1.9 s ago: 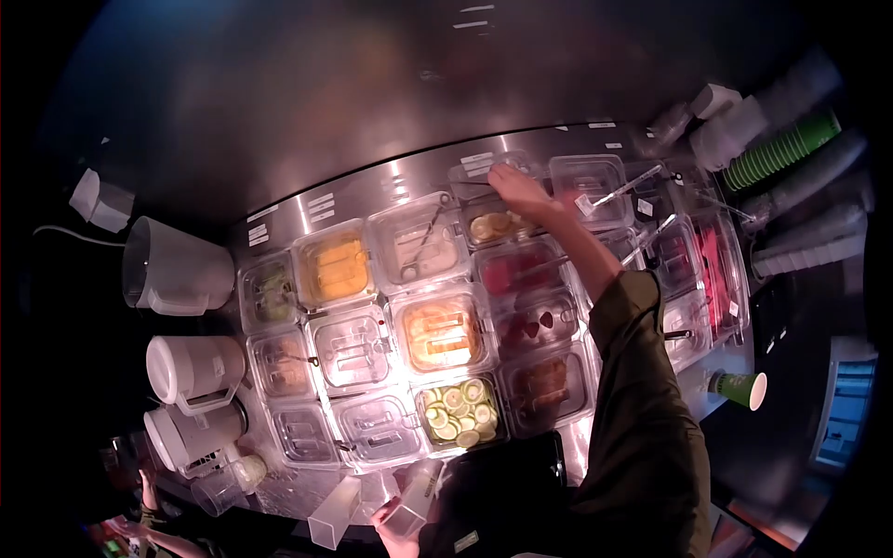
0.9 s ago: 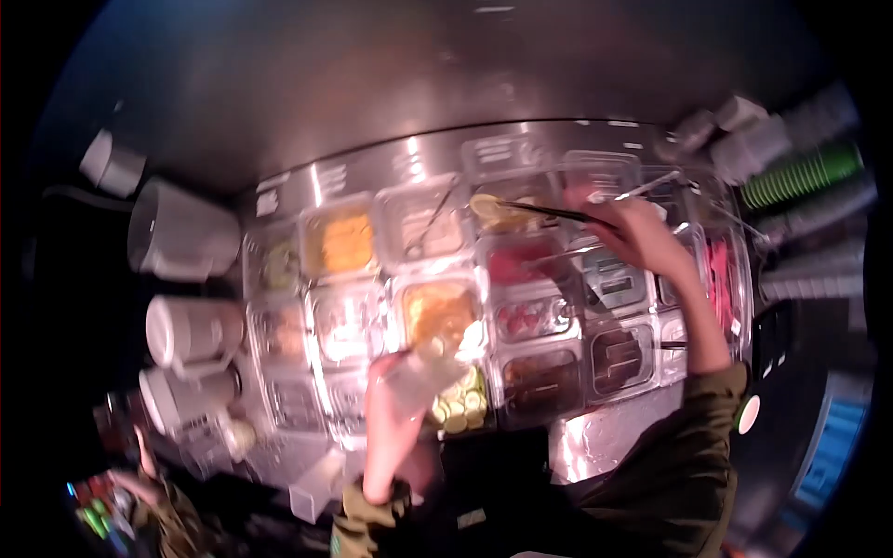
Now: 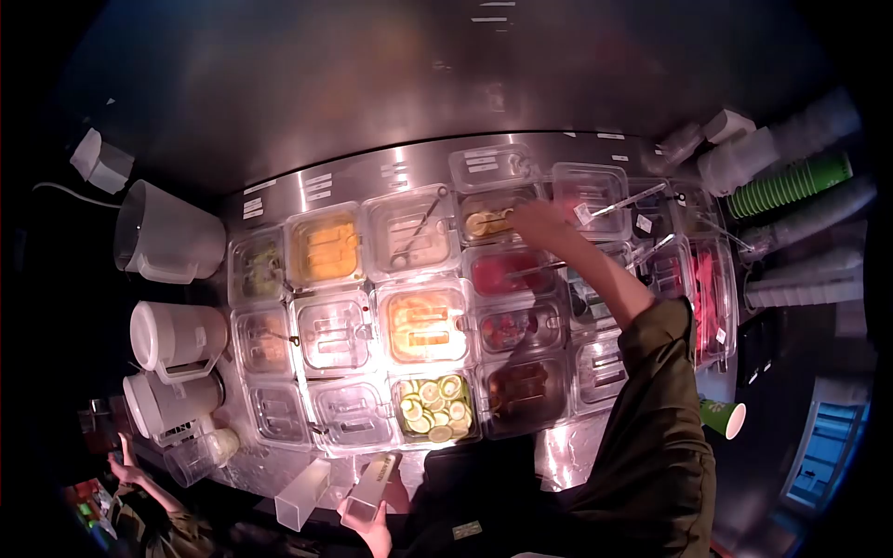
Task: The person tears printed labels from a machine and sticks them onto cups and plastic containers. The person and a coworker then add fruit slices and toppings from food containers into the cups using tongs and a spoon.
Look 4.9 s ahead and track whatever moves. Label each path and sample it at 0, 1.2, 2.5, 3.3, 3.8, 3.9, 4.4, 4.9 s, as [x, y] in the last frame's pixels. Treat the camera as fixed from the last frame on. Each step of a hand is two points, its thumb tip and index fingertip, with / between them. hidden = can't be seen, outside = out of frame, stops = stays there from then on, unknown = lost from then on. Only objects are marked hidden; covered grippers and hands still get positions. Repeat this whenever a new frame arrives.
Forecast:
square translucent plastic container: [303, 494] [304, 492] [319, 433] [333, 426] [338, 427] [349, 415] [353, 433] [289, 484]
black tongs: [502, 219] [509, 217] [544, 223] [526, 215] [526, 218] [521, 224] [431, 433] [520, 229]
lemon slice: hidden hidden hidden hidden hidden [482, 222] [344, 434] hidden
left hand: [379, 507]/[345, 498] [334, 507]/[305, 506] [334, 455]/[300, 431] [348, 450]/[317, 427] [348, 450]/[319, 421] [349, 441]/[321, 408] [342, 456]/[317, 424] [313, 502]/[270, 473]
right hand: [524, 229]/[520, 224] [534, 223]/[527, 207] [579, 243]/[571, 227] [558, 233]/[548, 218] [560, 231]/[549, 217] [565, 243]/[551, 227] [496, 423]/[464, 395] [535, 239]/[551, 231]

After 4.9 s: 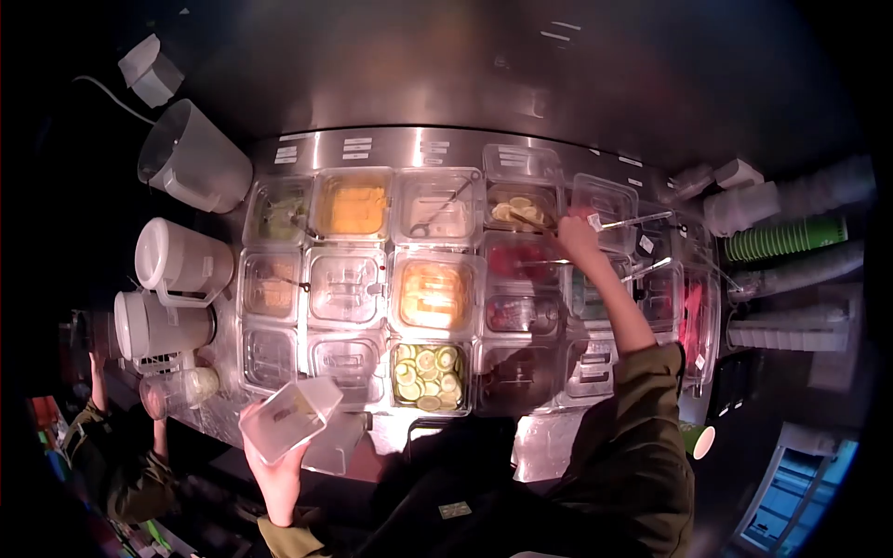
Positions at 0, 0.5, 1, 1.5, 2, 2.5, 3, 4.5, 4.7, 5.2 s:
square translucent plastic container: [335, 442] [335, 442] [335, 442] [281, 445] [261, 427] hidden hidden hidden hidden hidden
square translucent plastic container: [290, 418] [236, 461] [233, 509] [231, 494] [215, 420] hidden hidden hidden hidden hidden
black tongs: [537, 225] [520, 213] hidden hidden hidden hidden hidden hidden hidden hidden
left hand: [310, 441]/[269, 406] [250, 480]/[215, 461] [252, 521]/[225, 511] [241, 499]/[229, 497] [252, 454]/[230, 453] [583, 523]/[589, 515] [687, 481]/[687, 480] [731, 447]/[734, 443] [734, 443]/[737, 440] [744, 447]/[747, 439]
right hand: [550, 235]/[565, 232] [535, 192]/[525, 180] [403, 426]/[386, 382] [283, 467]/[281, 448] [346, 484]/[349, 476] [644, 519]/[639, 520] [728, 416]/[724, 410] [727, 448]/[724, 447] [725, 450]/[722, 446] [728, 454]/[729, 444]

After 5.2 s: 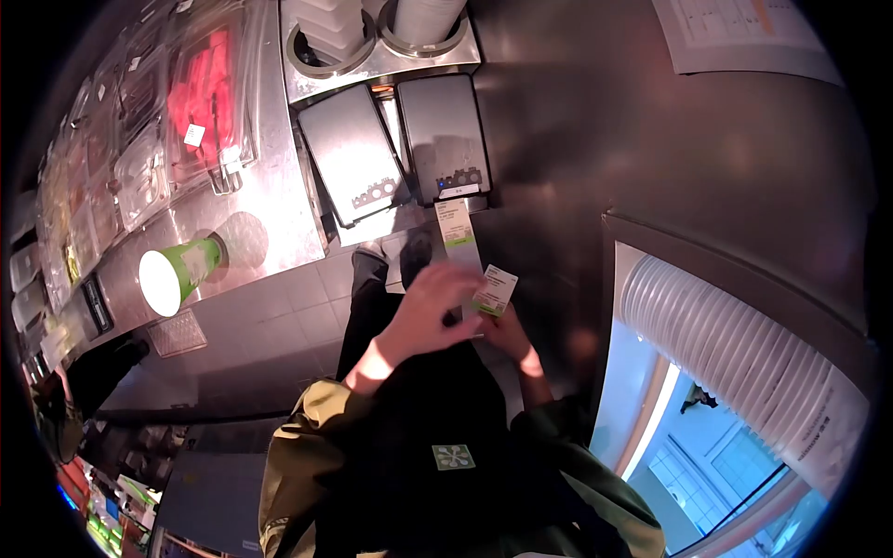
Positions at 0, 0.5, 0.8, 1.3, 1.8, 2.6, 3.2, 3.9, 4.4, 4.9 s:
white and green printed label: [494, 290] [491, 240] [491, 235] [499, 238] [497, 237] [528, 175] [600, 127] [666, 194] [646, 227] [646, 161]
white and green printed label: [455, 223] [452, 223] [450, 217] [452, 214] [455, 200] [414, 165] [427, 122] [519, 141] [514, 196] [449, 225]
clear plastic cup with snowflake logo: hidden hidden hidden hidden hidden hidden outside outside outside [185, 51]
clear plastic cup with snowflake logo: hidden hidden hidden hidden hidden hidden hidden hidden outside [200, 50]
left hand: [473, 300]/[471, 279] [453, 248]/[449, 231] [454, 244]/[451, 235] [457, 238]/[455, 230] [452, 195]/[451, 190] [407, 216]/[406, 203] [399, 204]/[387, 177] outside unknown
right hand: [475, 312]/[470, 284] [466, 256]/[481, 215] [466, 247]/[481, 208] [472, 254]/[485, 215] [479, 253]/[490, 215] [464, 195]/[521, 148] [481, 137]/[560, 87] [543, 165]/[654, 128] [537, 213]/[637, 177] [446, 230]/[566, 88]

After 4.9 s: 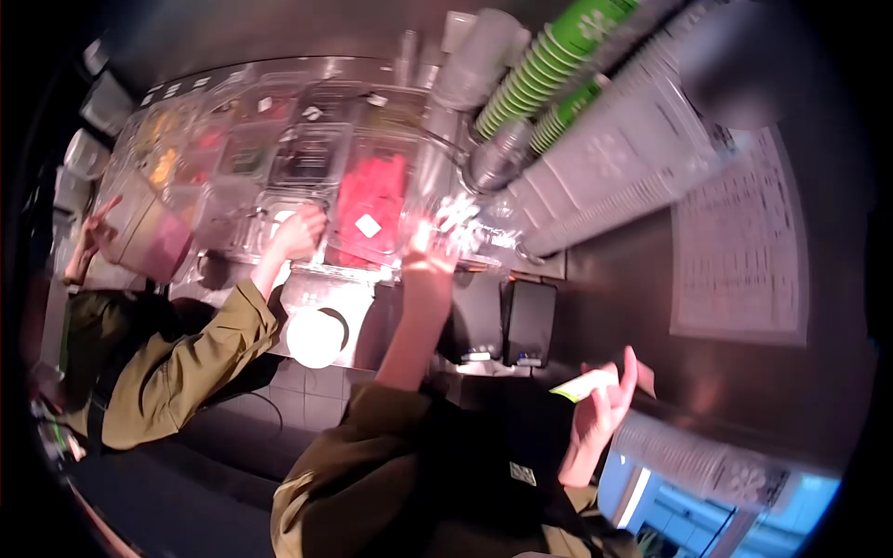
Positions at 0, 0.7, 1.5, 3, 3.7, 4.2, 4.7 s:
white and green printed label: [642, 377] [568, 336] [599, 383] [578, 394] [610, 471] [635, 489] [585, 476]
white and green printed label: [580, 385] [515, 353] [547, 390] [531, 403] [582, 499] [556, 523] [497, 512]
clear plastic cup with snowflake logo: [467, 226] [497, 337] [517, 361] [549, 366] [532, 540] [483, 519] [470, 502]
clear plastic cup with snowflake logo: [467, 226] [492, 332] [500, 349] [523, 350] [512, 353] stops
left hand: [441, 235]/[443, 219] [505, 356]/[503, 337] [505, 383]/[535, 327] [538, 381]/[567, 323] [499, 526]/[508, 462] [431, 493]/[491, 460] [417, 477]/[473, 432]
right hand: [595, 387]/[626, 348] [526, 353]/[542, 319] [560, 394]/[577, 363] [540, 405]/[562, 380] [595, 499]/[599, 455] [575, 518]/[613, 472] [515, 505]/[544, 467]

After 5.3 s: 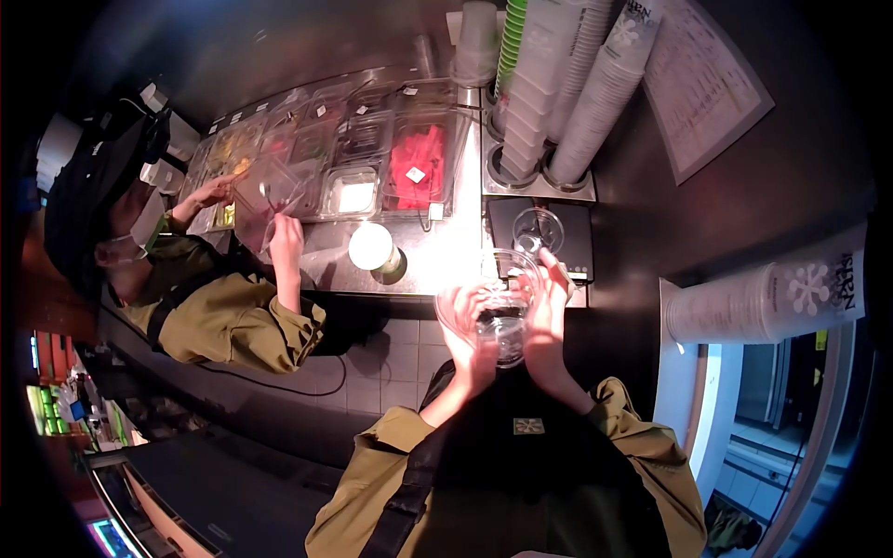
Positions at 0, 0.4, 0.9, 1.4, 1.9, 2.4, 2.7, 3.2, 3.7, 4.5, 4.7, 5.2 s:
white and green printed label: [558, 271] [560, 251] [529, 301] [527, 286] [591, 305] [587, 270] [564, 269] [542, 270] [527, 265] hidden hidden hidden
clear plastic cup with snowflake logo: [491, 307] [491, 322] [430, 255] stops
clear plastic cup with snowflake logo: [537, 233] [537, 233] [537, 233] [537, 233] [542, 235] [551, 253] [537, 248] [528, 251] [525, 254] [454, 318] [398, 354] [304, 330]
left hand: [491, 323]/[453, 274] [496, 326]/[459, 278] [455, 288]/[423, 275] [512, 283]/[508, 280] [522, 269]/[508, 244] [547, 258]/[540, 232] [525, 243]/[525, 231] [509, 243]/[510, 230] [525, 270]/[494, 235] [480, 343]/[442, 297] [428, 371]/[390, 341] [337, 349]/[314, 327]
right hand: [524, 294]/[536, 258] [537, 270]/[529, 245] [519, 311]/[513, 288] [546, 302]/[546, 296] [581, 293]/[584, 295] [595, 269]/[587, 264] [571, 267]/[565, 260] [550, 271]/[553, 271] [542, 273]/[545, 269] [475, 284]/[464, 283] [441, 308]/[439, 294] [363, 268]/[384, 247]

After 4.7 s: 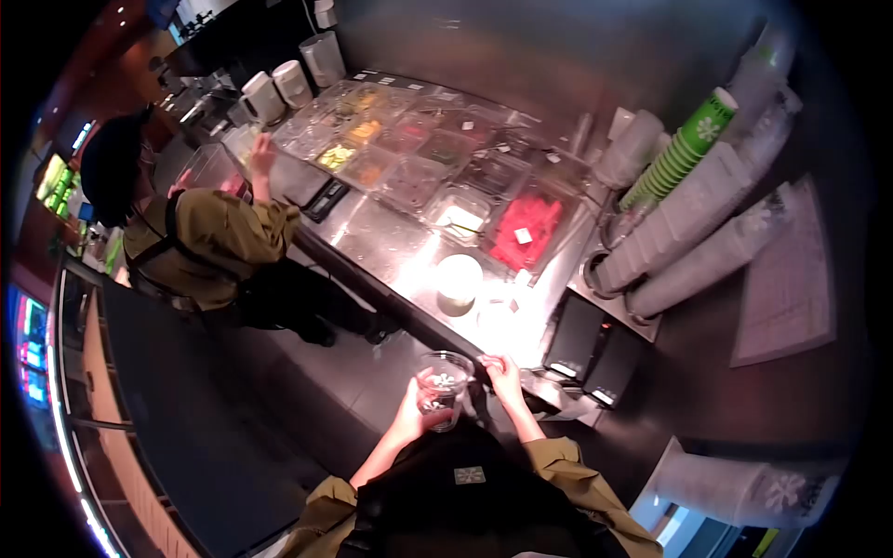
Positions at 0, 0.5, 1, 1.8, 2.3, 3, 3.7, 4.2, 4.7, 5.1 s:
green paper cup: [459, 282] [459, 275] [348, 209] stops
clear plastic cup with snowflake logo: [502, 315] [502, 315] [502, 315] [483, 283] [450, 245] stops
clear plastic cup with snowflake logo: [442, 388] [366, 320] [306, 217] [397, 228] [384, 216] [392, 212] stops
clear lid of the dark topping tub: [490, 174] [490, 174] [490, 174] [490, 174] [490, 174] [534, 177] [537, 171] [558, 151] stops
black long-handled spoon: hidden hidden hidden hidden hidden hidden [496, 161] [496, 161] [508, 163] [487, 121]
left hand: [452, 413]/[431, 368] [377, 345]/[365, 312] [306, 252]/[313, 217] [401, 247]/[403, 224] [393, 242]/[381, 214] [396, 242]/[383, 214] stops
right hand: [484, 364]/[488, 351] [437, 289]/[465, 283] [345, 229]/[364, 215] [468, 289]/[507, 260] [472, 183]/[482, 165] [519, 182]/[520, 183] [532, 177]/[533, 173] [544, 162]/[546, 158] [489, 173]/[490, 175] [503, 135]/[509, 137]

